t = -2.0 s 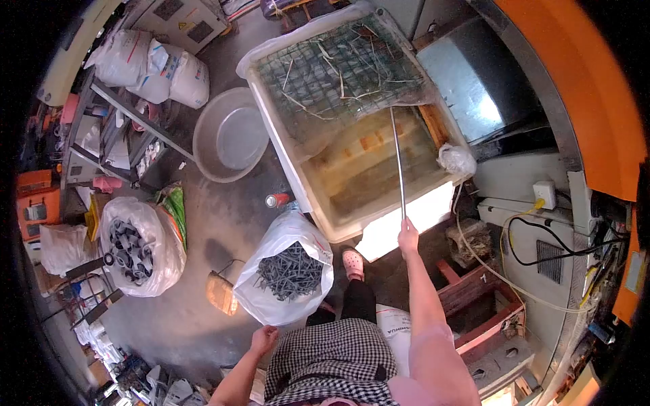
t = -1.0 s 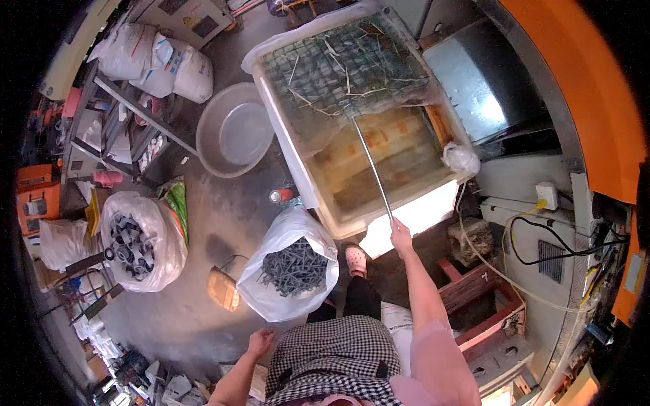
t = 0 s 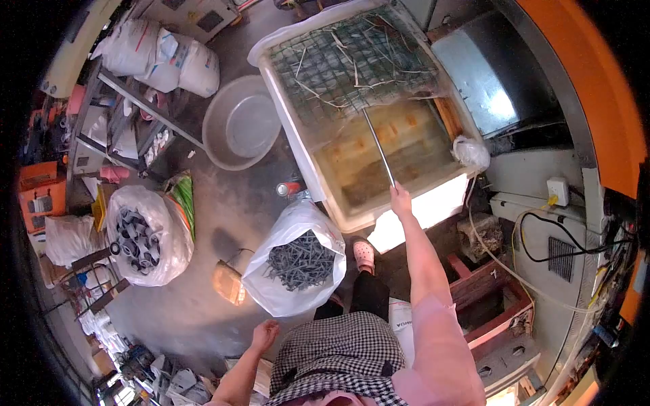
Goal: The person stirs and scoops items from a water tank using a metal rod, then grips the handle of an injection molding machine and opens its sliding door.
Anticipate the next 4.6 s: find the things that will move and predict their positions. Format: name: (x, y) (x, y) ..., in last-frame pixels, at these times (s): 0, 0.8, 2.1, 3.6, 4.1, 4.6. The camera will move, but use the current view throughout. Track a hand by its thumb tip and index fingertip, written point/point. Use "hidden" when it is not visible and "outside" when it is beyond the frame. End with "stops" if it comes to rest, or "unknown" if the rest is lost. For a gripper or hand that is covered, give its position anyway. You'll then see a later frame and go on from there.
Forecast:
long metal rod: (380, 148) (391, 236) (401, 271) (402, 220) (426, 242) (427, 214)
gray molded plastic fitting: hidden (330, 392) (330, 392) (330, 392) (330, 392) (379, 344)
left hand: (277, 329)/(275, 326) (254, 343)/(255, 341) (256, 344)/(256, 343) (252, 333)/(253, 331) (256, 333)/(256, 332) (258, 333)/(258, 332)
right hand: (393, 187)/(395, 182) (411, 299)/(416, 291) (440, 324)/(447, 309) (417, 265)/(418, 264) (438, 297)/(442, 291) (440, 277)/(446, 268)

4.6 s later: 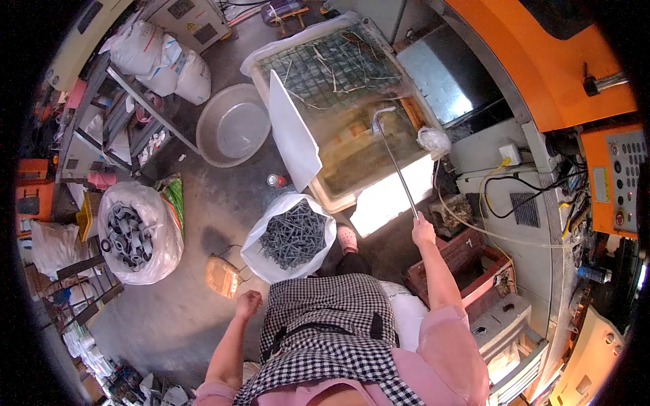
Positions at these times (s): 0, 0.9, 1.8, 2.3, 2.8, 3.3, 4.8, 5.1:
long metal rod: (398, 171) (396, 188) (378, 171) (379, 172) (364, 148) (355, 132) (351, 149) (349, 146)
gray molded plastic fitting: (379, 122) (363, 139) (353, 118) (344, 107) (337, 101) hidden hidden hidden
left hand: (259, 296)/(260, 296) (261, 303)/(261, 303) (267, 301)/(267, 303) (266, 294)/(267, 294) (269, 297)/(269, 297) stops
right hand: (417, 220)/(420, 214) (425, 246)/(430, 237) (399, 208)/(402, 207) (402, 214)/(406, 209) (383, 185)/(387, 184) (364, 158)/(366, 159) (363, 192)/(364, 190) (359, 181)/(357, 181)

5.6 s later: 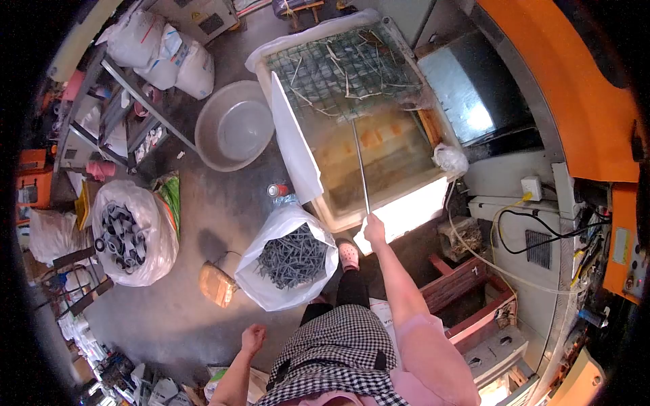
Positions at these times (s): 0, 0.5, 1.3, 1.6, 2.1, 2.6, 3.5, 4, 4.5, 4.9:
long metal rod: (362, 168) (369, 177) (368, 156) (372, 153) (368, 161) (368, 166) (365, 168) (363, 161) (366, 168) (366, 197)
left hand: (263, 330)/(262, 330) (260, 337)/(260, 337) (264, 334)/(264, 334) (262, 331)/(261, 332) (264, 331)/(264, 330) (265, 331)/(265, 331) (266, 331)/(266, 330) (265, 330)/(265, 329) (260, 331)/(260, 331) (250, 338)/(251, 338)
right hand: (369, 216)/(367, 213) (375, 233)/(377, 229) (369, 200)/(367, 200) (371, 194)/(368, 193) (369, 205)/(366, 206) (372, 218)/(371, 215) (373, 222)/(377, 214) (369, 202)/(371, 197) (371, 217)/(372, 210) (371, 251)/(369, 249)

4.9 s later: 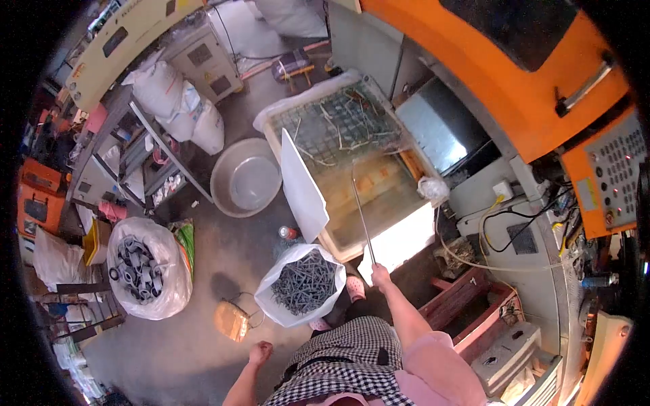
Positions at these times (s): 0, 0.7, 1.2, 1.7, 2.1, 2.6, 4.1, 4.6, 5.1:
long metal rod: (363, 220) (351, 274) (348, 292) (358, 277) (357, 271) hidden (334, 268) (334, 266) (335, 262)
left hand: (271, 346)/(271, 347) (258, 368)/(259, 367) (252, 365)/(253, 364) (256, 370)/(259, 370) (261, 367)/(262, 366) (261, 369)/(261, 369) (257, 362)/(257, 360) stops
right hand: (372, 264)/(371, 263) (359, 307)/(362, 302) (365, 309)/(366, 305) (380, 276)/(379, 273) (371, 266)/(372, 263) (362, 273)/(365, 272) (351, 277)/(352, 273) (349, 277)/(349, 274) (345, 276)/(345, 274)

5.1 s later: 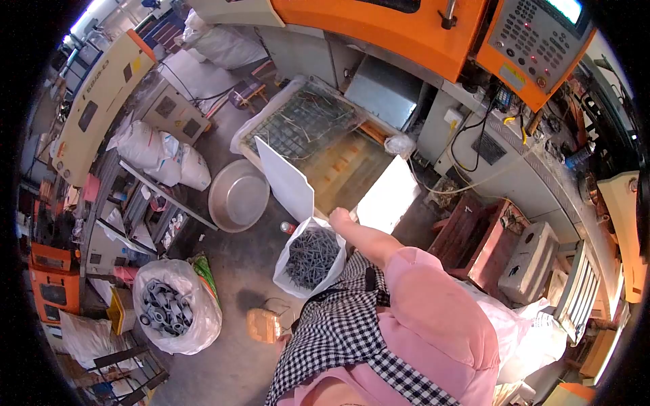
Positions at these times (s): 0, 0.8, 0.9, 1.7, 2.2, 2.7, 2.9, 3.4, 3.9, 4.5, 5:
long metal rod: (324, 214) (326, 215) (326, 215) (323, 214) (324, 214) (324, 215) (324, 215) (324, 216) (361, 217) (353, 166) (362, 147)
left hand: (290, 336)/(290, 336) (292, 336)/(291, 337) (292, 336)/(292, 337) (291, 336)/(291, 336) (292, 334)/(292, 335) (292, 333)/(292, 333) (292, 333)/(292, 334) (293, 333)/(293, 333) (292, 330)/(293, 331) (294, 303)/(295, 306) (304, 306)/(304, 309)
right hand: (336, 223)/(336, 222) (339, 224)/(339, 222) (339, 223)/(338, 222) (336, 224)/(336, 223) (338, 224)/(337, 223) (337, 226)/(337, 225) (337, 227)/(337, 226) (337, 223)/(338, 222) (382, 231)/(383, 231) (373, 199)/(375, 199) (371, 174)/(373, 175)

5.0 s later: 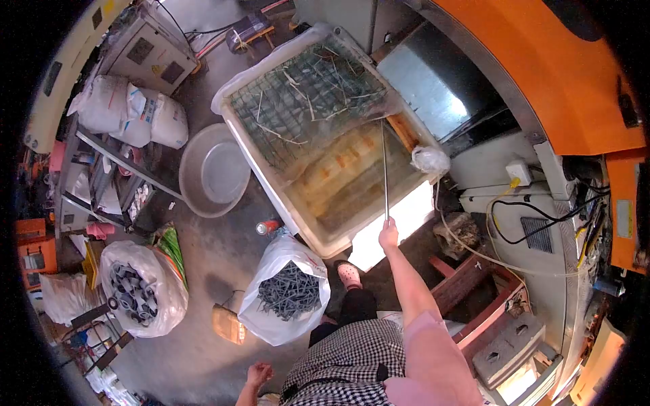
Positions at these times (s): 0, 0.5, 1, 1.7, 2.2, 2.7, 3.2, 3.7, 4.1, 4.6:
long metal rod: (386, 173) (383, 156) (393, 157) (395, 169) (386, 189) (350, 265) (323, 324) (331, 327) (343, 293) (348, 273)
left hand: (270, 366)/(270, 367) (277, 362)/(278, 363) (280, 355)/(280, 356) (281, 354)/(280, 354) (270, 349)/(270, 348) (276, 349)/(277, 346) (292, 370)/(300, 366) (325, 342)/(327, 350) (335, 334)/(331, 338) (342, 321)/(335, 317)
right hand: (387, 221)/(389, 218) (389, 194)/(392, 192) (406, 197)/(410, 190) (410, 221)/(413, 213) (389, 253)/(391, 251) (331, 310)/(331, 314) (303, 345)/(306, 348) (317, 349)/(315, 350) (409, 289)/(408, 285) (459, 261)/(458, 260)

